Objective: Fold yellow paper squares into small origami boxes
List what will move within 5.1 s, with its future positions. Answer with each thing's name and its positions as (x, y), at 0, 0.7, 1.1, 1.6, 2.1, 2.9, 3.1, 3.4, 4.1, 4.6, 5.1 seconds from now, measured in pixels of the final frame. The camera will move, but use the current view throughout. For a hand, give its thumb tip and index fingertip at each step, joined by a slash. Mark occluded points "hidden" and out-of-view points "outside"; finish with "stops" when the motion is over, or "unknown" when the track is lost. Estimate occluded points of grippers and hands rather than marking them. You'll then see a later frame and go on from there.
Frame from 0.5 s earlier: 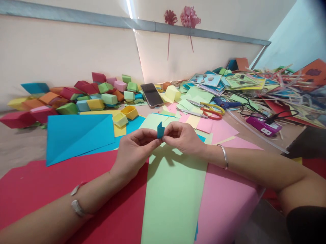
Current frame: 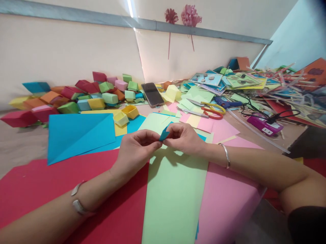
small folded blue paper: (164, 134) (160, 147) (161, 151) (163, 151) (161, 152) (160, 151) (160, 141) (161, 131) (161, 132) (160, 133) (164, 143)
left hand: (165, 143)/(159, 140) (164, 143)/(160, 143) (162, 143)/(161, 142) (164, 143)/(163, 140) (168, 140)/(162, 139) (165, 137)/(157, 139) (165, 136)/(158, 138) (167, 135)/(160, 137) (165, 140)/(159, 139) (166, 140)/(159, 139) (165, 143)/(160, 143)
right hand: (163, 143)/(166, 141) (165, 145)/(165, 140) (167, 143)/(163, 140) (165, 143)/(167, 139) (165, 142)/(166, 141) (162, 140)/(159, 145) (164, 139)/(165, 146) (162, 138)/(167, 138) stops

